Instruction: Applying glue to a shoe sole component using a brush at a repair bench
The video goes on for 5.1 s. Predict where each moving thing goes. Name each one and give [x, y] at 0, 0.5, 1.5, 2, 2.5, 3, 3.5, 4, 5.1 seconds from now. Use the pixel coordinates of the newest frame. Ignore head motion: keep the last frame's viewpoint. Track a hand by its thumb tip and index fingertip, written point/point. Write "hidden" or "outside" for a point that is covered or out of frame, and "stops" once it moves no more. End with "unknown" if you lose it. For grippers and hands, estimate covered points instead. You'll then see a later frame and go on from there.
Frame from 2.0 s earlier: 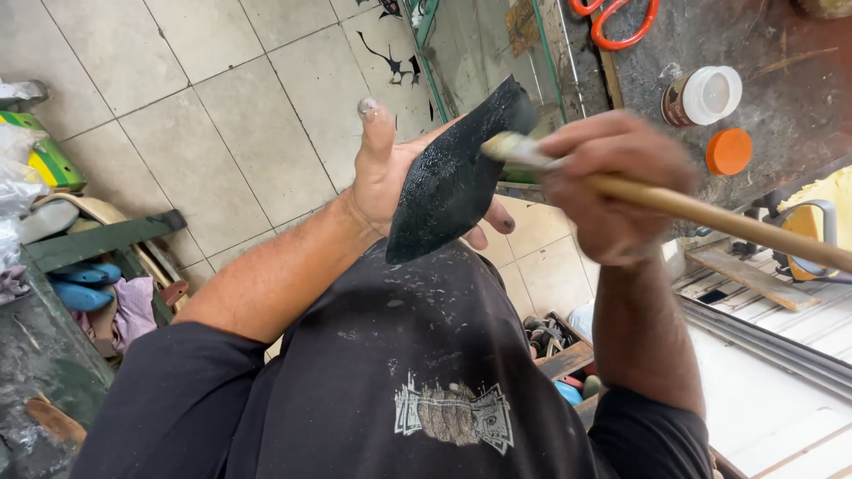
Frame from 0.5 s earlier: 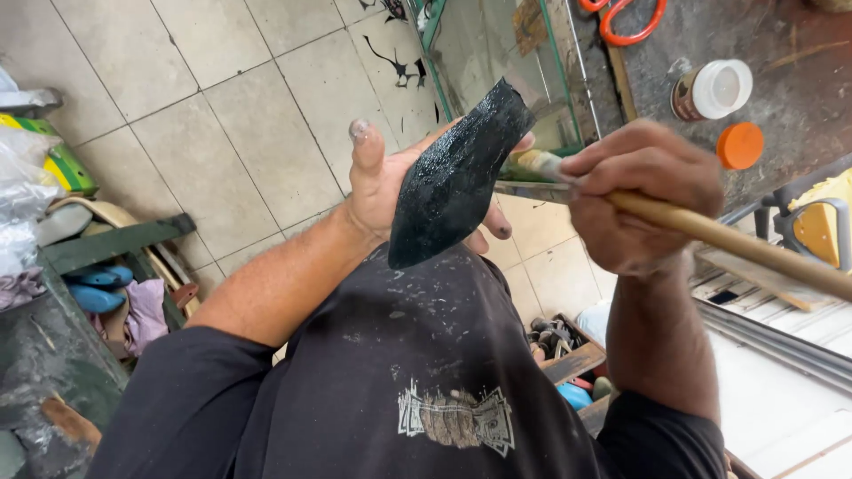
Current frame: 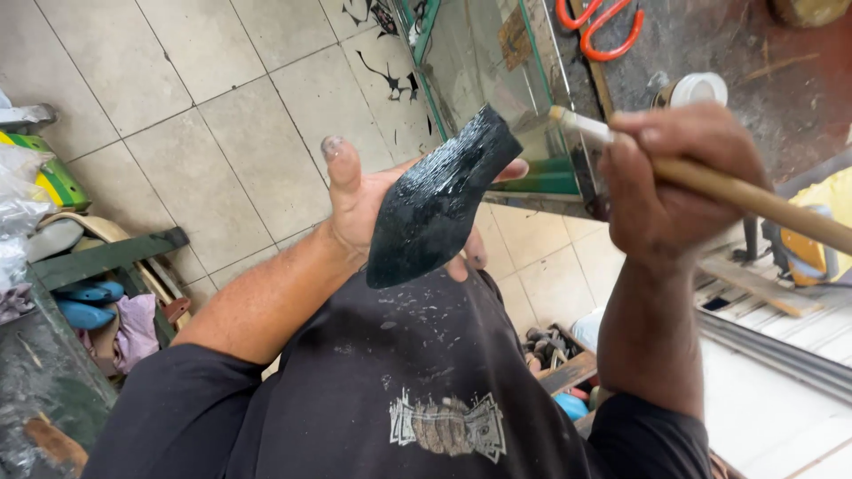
long wooden-handled glue brush: [726, 190] [742, 155] [635, 201] [662, 204] [684, 226] [742, 119] [653, 197] [595, 147] outside
black pointed rubber sole piece: [435, 202] [445, 216] [431, 182] [436, 150] [440, 144] [445, 173] [440, 180] [423, 189] [433, 171]
left hand: [332, 153]/[506, 160] [352, 174]/[495, 156] [355, 121]/[469, 129] [365, 152]/[473, 131] [336, 137]/[480, 131] [351, 184]/[477, 136] [349, 162]/[466, 132] [359, 166]/[463, 145] [389, 171]/[455, 152]
right hand: [612, 152]/[629, 171] [597, 135]/[631, 135] [488, 181]/[509, 182] [545, 179]/[556, 192] [543, 196]/[550, 206] [605, 93]/[654, 96] [531, 132]/[548, 151] [463, 132]/[479, 141] [786, 103]/[816, 96]

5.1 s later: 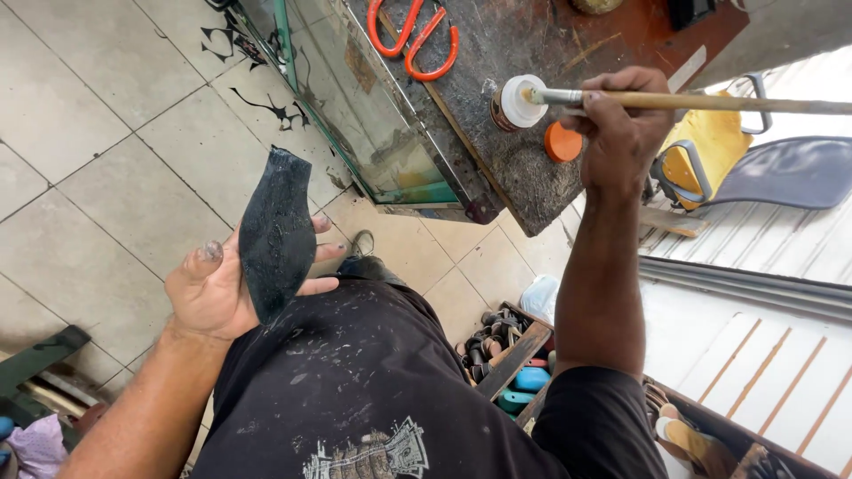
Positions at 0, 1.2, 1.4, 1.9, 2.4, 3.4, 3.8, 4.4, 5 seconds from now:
long wooden-handled glue brush: [686, 101] [389, 184] [359, 208] [352, 317] [394, 156] [356, 239] [331, 195] [463, 223] [548, 232]
black pointed rubber sole piece: [277, 237] [186, 255] [179, 251] [225, 229] [221, 269] [251, 275] [258, 266] [217, 248] [288, 251]
left hand: [217, 256]/[302, 207] [67, 327]/[231, 164] [63, 320]/[223, 164] [117, 296]/[263, 162] [79, 363]/[279, 188] [120, 283]/[311, 216] [131, 300]/[319, 215] [94, 359]/[301, 191] [236, 317]/[371, 214]
right hand: [589, 96]/[608, 88] [275, 156]/[296, 159] [246, 190]/[269, 187] [222, 298]/[242, 291] [297, 162]/[326, 155] [257, 262]/[278, 251] [254, 217]/[266, 219] [351, 214]/[356, 221] [444, 215]/[450, 227]

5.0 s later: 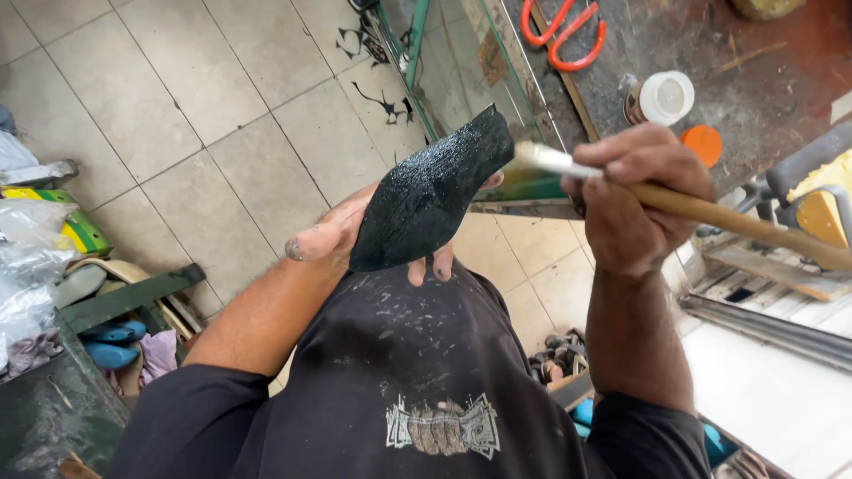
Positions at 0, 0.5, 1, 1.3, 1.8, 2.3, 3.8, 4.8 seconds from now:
long wooden-handled glue brush: [692, 209] [792, 318] [734, 320] [746, 279] [793, 247] [747, 294] [679, 301] [456, 245]
black pointed rubber sole piece: [426, 197] [580, 220] [574, 211] [570, 217] [563, 211] [555, 208] [562, 209] [487, 216]
left hand: [386, 236]/[496, 183] [557, 210]/[590, 211] [552, 165]/[578, 202] [546, 169]/[572, 199] [530, 174]/[560, 204] [520, 167]/[557, 203] [540, 158]/[569, 200] [482, 153]/[521, 206]
right hand: [579, 183]/[583, 194] [699, 259]/[723, 260] [634, 257]/[645, 260] [665, 225]/[673, 236] [677, 182]/[699, 190] [648, 215]/[657, 232] [560, 233]/[561, 234] [519, 246]/[523, 219]

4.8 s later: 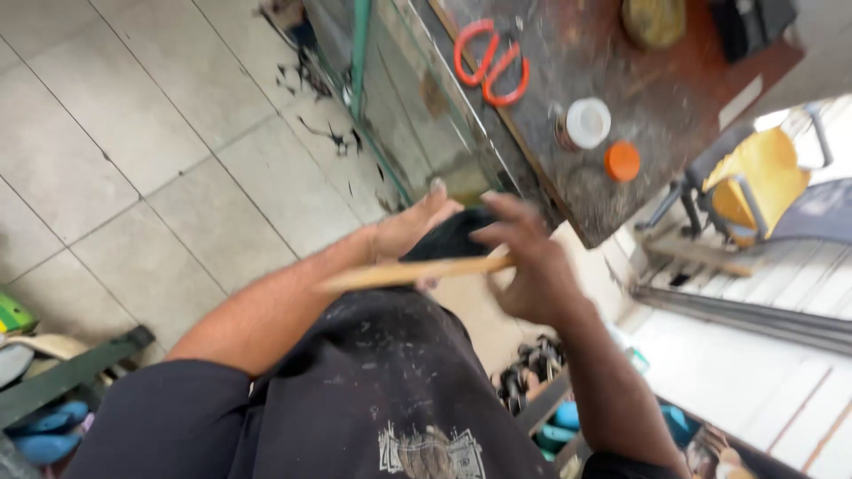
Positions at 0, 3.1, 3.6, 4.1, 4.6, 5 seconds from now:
long wooden-handled glue brush: [426, 270] hidden hidden [530, 26] [606, 83] [687, 196]
left hand: [438, 179]/[481, 223] outside outside outside outside outside

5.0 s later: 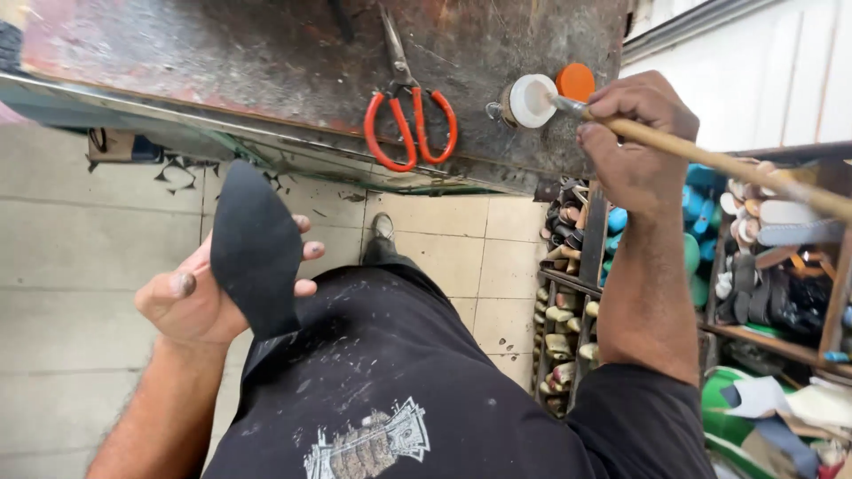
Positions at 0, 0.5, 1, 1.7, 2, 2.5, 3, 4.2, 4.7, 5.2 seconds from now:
long wooden-handled glue brush: [699, 156] [675, 55] [660, 36] [592, 218] [574, 339] [598, 315] [673, 229] [653, 257] [635, 262] [674, 261]
black pointed rubber sole piece: [256, 249] [416, 220] [434, 251] [432, 309] [420, 369] [446, 384] [494, 341] [512, 359] [501, 364] [493, 371]
left hand: [193, 289]/[266, 199] [395, 276]/[395, 183] [424, 298]/[402, 204] [428, 360]/[422, 247] [431, 427]/[410, 293] [458, 441]/[434, 312] [516, 397]/[467, 278] [527, 418]/[494, 293] [503, 433]/[466, 294] [501, 453]/[445, 301]
right hand: [587, 114]/[591, 113] [573, 86]/[582, 78] [605, 56]/[611, 55] [522, 236]/[536, 221] [469, 352]/[480, 343] [485, 326]/[507, 327] [549, 274]/[574, 265] [538, 312]/[565, 305] [520, 298]/[554, 300] [569, 302]/[579, 305]

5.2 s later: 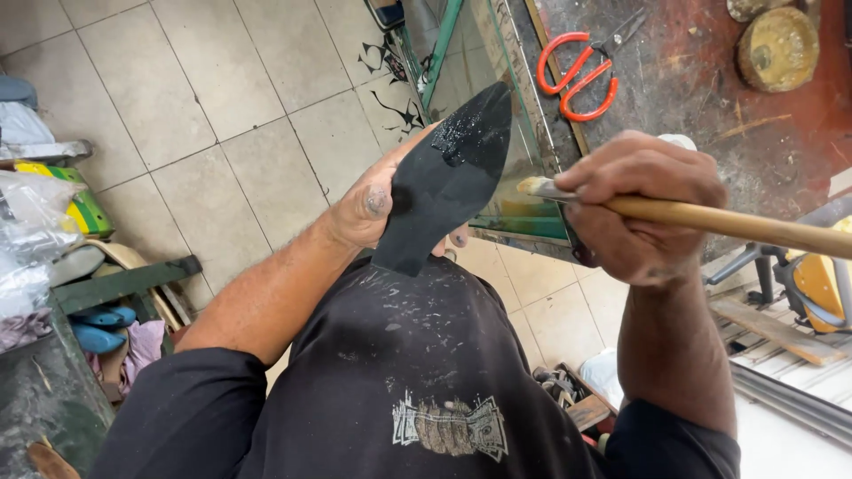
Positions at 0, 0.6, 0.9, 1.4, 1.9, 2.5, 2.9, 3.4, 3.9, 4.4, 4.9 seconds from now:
long wooden-handled glue brush: [699, 218] [675, 256] [679, 261] [743, 155] [795, 159] outside [841, 187] [681, 205] [687, 212] [641, 253] [614, 251]
black pointed rubber sole piece: [450, 176] [448, 164] [449, 159] [468, 205] [453, 209] [426, 205] [436, 208] [480, 201] [475, 199] [462, 210] [457, 217]
left hand: [384, 199]/[476, 125] [382, 190]/[470, 110] [380, 189]/[466, 104] [397, 225]/[499, 156] [397, 221]/[467, 151] [384, 230]/[438, 184] [396, 240]/[447, 181] [445, 259]/[498, 140] [426, 282]/[498, 130] [404, 256]/[496, 138] [386, 196]/[502, 172]
right hand: [570, 186]/[576, 194] [550, 207]/[550, 216] [548, 209]/[554, 221] [613, 126]/[646, 128] [668, 102]/[690, 121] [703, 159]/[710, 152] [750, 161]/[770, 163] [557, 195]/[586, 175] [580, 154]/[609, 158] [517, 198]/[549, 205] [489, 247]/[507, 246]

